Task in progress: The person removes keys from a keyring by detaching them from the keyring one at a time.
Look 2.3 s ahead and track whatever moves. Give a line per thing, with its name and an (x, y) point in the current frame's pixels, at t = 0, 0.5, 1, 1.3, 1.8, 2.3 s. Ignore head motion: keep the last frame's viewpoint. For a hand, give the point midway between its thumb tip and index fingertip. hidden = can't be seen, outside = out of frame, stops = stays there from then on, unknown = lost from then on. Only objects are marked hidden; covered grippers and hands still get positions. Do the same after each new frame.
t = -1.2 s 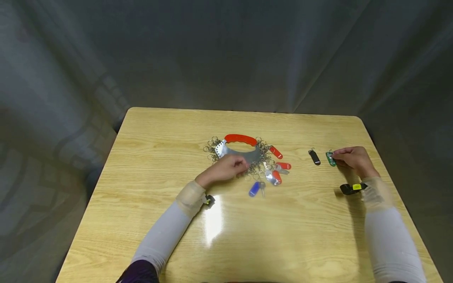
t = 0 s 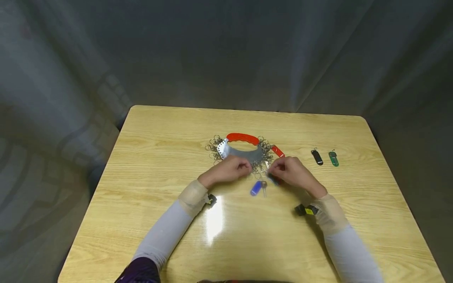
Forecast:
key with blue tag: (258, 187) (258, 186) (260, 180) (257, 178) (261, 176) (268, 174)

